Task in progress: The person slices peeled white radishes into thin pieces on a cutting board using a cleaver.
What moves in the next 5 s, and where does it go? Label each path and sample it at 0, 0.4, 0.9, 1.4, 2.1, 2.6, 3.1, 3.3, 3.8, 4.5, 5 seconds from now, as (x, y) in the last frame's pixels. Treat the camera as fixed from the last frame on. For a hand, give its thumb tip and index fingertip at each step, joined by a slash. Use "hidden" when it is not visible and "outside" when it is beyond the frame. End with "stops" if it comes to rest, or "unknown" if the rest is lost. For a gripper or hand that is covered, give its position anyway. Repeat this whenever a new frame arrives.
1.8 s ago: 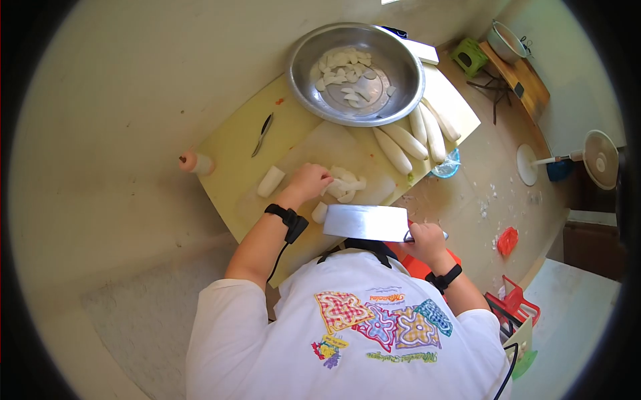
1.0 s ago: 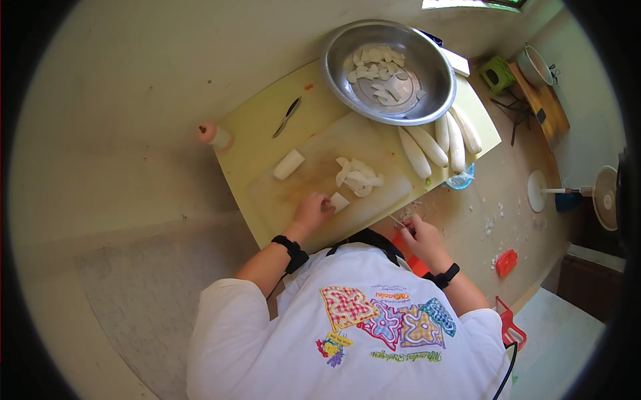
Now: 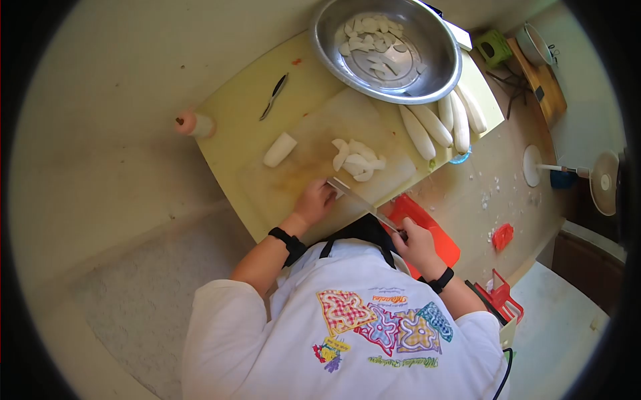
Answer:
steel cleaver: (367, 205) (371, 207) (365, 201) (357, 193) (369, 190) (374, 211) (365, 206) (364, 206) (362, 205) (357, 198) (354, 197)
left hand: (335, 195)/(336, 189) (333, 195)/(336, 189) (334, 193)/(337, 188) (334, 193)/(338, 188) (307, 178)/(304, 174) (334, 195)/(331, 190) stops
right hand: (393, 232)/(403, 231) (396, 231)/(404, 228) (390, 223)/(400, 221) (383, 217)/(391, 212) (400, 215)/(407, 207) (394, 230)/(402, 225) (394, 232)/(401, 228) (393, 232)/(400, 228) (390, 233)/(399, 228) (387, 225)/(396, 220) (384, 220)/(390, 216)

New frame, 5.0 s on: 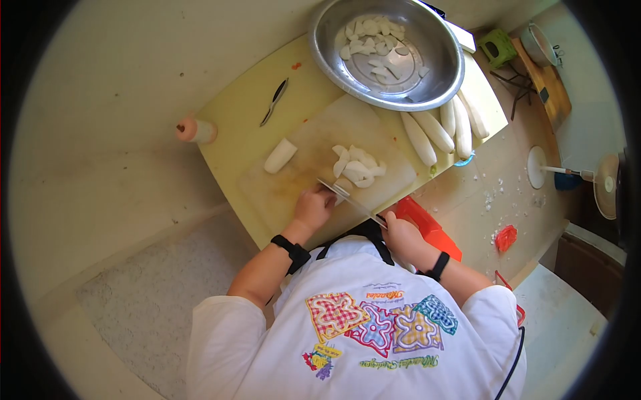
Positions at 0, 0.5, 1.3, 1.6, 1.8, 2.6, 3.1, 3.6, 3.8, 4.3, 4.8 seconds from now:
steel cleaver: (354, 204) (362, 200) (393, 219) (401, 229) (402, 232) (376, 234) (374, 225) (358, 213) (357, 210) (353, 207) (353, 206)
thin radish slice: hidden (347, 185) (371, 189) (368, 162) hidden hidden hidden hidden hidden hidden hidden
left hand: (334, 200)/(334, 196) (299, 188)/(297, 181) (370, 197)/(367, 187) (365, 165)/(363, 160) (361, 161)/(359, 155) (343, 238)/(351, 232) (321, 211)/(318, 204) (331, 205)/(333, 198) stops
right hand: (383, 227)/(389, 223) (395, 222)/(403, 215) (422, 239)/(433, 234) (422, 250)/(438, 245) (425, 253)/(440, 247) (400, 252)/(411, 244) (387, 246)/(400, 255) (380, 236)/(392, 246) stops

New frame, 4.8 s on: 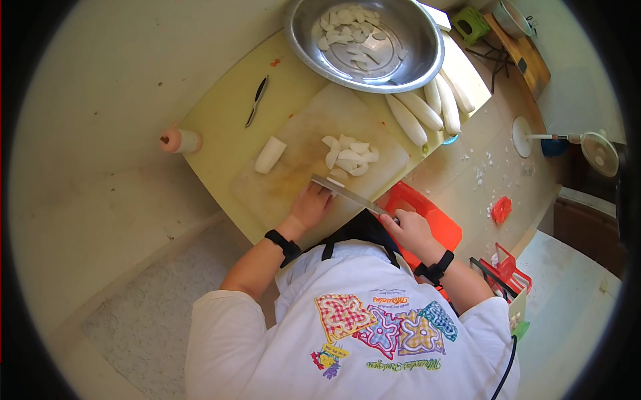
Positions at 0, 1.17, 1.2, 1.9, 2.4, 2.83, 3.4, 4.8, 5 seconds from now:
steel cleaver: (352, 195) (348, 192) (348, 192) (336, 184) (362, 205) (377, 228) (388, 235) (355, 200) (355, 201)
thin radish slice: hidden hidden hidden hidden (349, 187) (367, 206) (343, 152) hidden hidden
left hand: (330, 199)/(332, 190) (330, 198)/(332, 191) (330, 198)/(332, 192) (331, 197)/(333, 191) (327, 197)/(327, 187) (358, 214)/(357, 205) (344, 156)/(340, 156) (328, 191)/(327, 184) (328, 193)/(327, 186)
right hand: (382, 217)/(398, 226) (379, 209)/(395, 227) (378, 209)/(394, 227) (364, 202)/(380, 216) (387, 228)/(410, 221) (406, 250)/(426, 238) (409, 260)/(430, 257) (386, 225)/(398, 234) (385, 224)/(399, 233)

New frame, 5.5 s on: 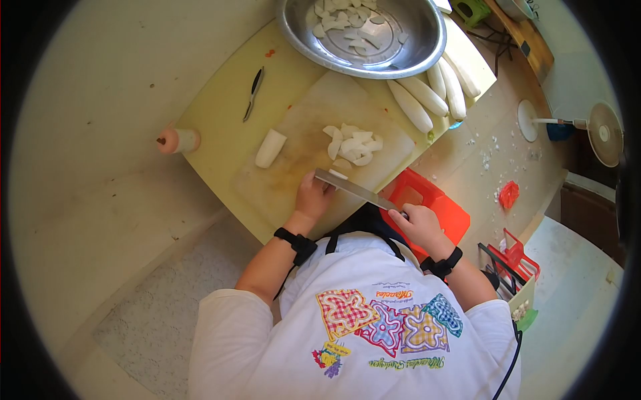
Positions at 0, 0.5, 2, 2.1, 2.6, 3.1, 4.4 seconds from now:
steel cleaver: (358, 190) (355, 187) (360, 187) (359, 182) (371, 193) (389, 212) (405, 227)
thin radish slice: hidden hidden hidden hidden (345, 173) (360, 196) (356, 142)
left hand: (332, 186)/(330, 175) (333, 184)/(332, 176) (332, 181)/(333, 179) (333, 182)/(333, 180) (301, 167)/(299, 163) (361, 201)/(355, 193) (356, 148)/(350, 138)
right hand: (391, 213)/(406, 221) (389, 209)/(405, 221) (390, 205)/(404, 219) (392, 201)/(405, 216) (399, 220)/(417, 217) (433, 227)/(444, 226) (440, 249)/(448, 251)

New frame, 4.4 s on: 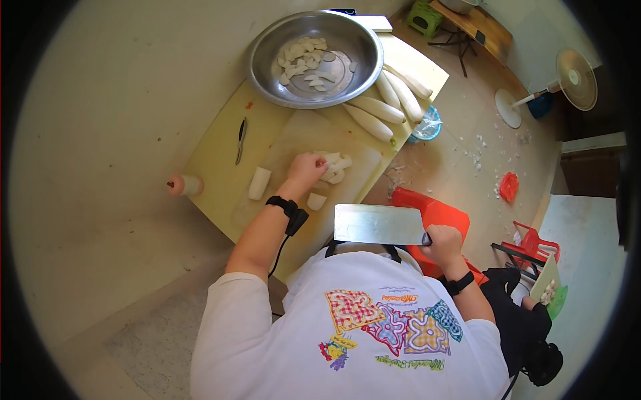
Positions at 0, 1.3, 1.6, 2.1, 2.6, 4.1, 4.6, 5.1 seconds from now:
steel cleaver: (383, 225) (340, 209) (340, 209) (339, 208) (340, 209) (335, 204) (327, 199) (334, 203)
left hand: (326, 167)/(321, 161) (312, 209)/(307, 200) (312, 209)/(307, 199) (313, 209)/(307, 201) (313, 208)/(307, 201) (312, 205)/(311, 200) stops
right hand: (422, 238)/(430, 238) (375, 222)/(385, 220) (374, 228)/(383, 224) (372, 227)/(382, 222) (374, 226)/(383, 223) (370, 219)/(379, 220) stops

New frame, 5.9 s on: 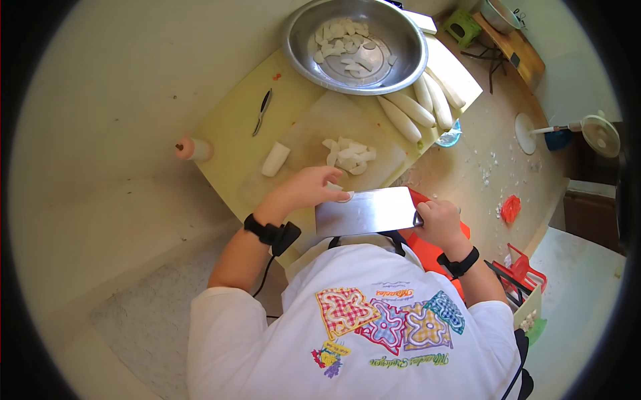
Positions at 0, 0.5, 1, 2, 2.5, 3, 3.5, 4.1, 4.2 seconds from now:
steel cleaver: (371, 211) (376, 226) (390, 236) (355, 199) (355, 197) (355, 197) (353, 193) (344, 188) (347, 189)
thin radish slice: (347, 195) (351, 200) (350, 149) hidden hidden hidden hidden hidden hidden
left hand: (342, 190)/(337, 175) (350, 205)/(350, 197) (348, 153)/(345, 149) (332, 195)/(332, 190) (330, 205)/(334, 197) (329, 204)/(333, 196) (332, 201)/(336, 192) (336, 203)/(335, 195) (336, 205)/(334, 198)
right hand: (413, 223)/(424, 218) (420, 237)/(428, 234) (425, 255)/(434, 254) (386, 217)/(402, 229) (385, 215)/(402, 225) (385, 216)/(402, 225) (384, 208)/(403, 222) (375, 202)/(395, 217) (377, 203)/(398, 219)

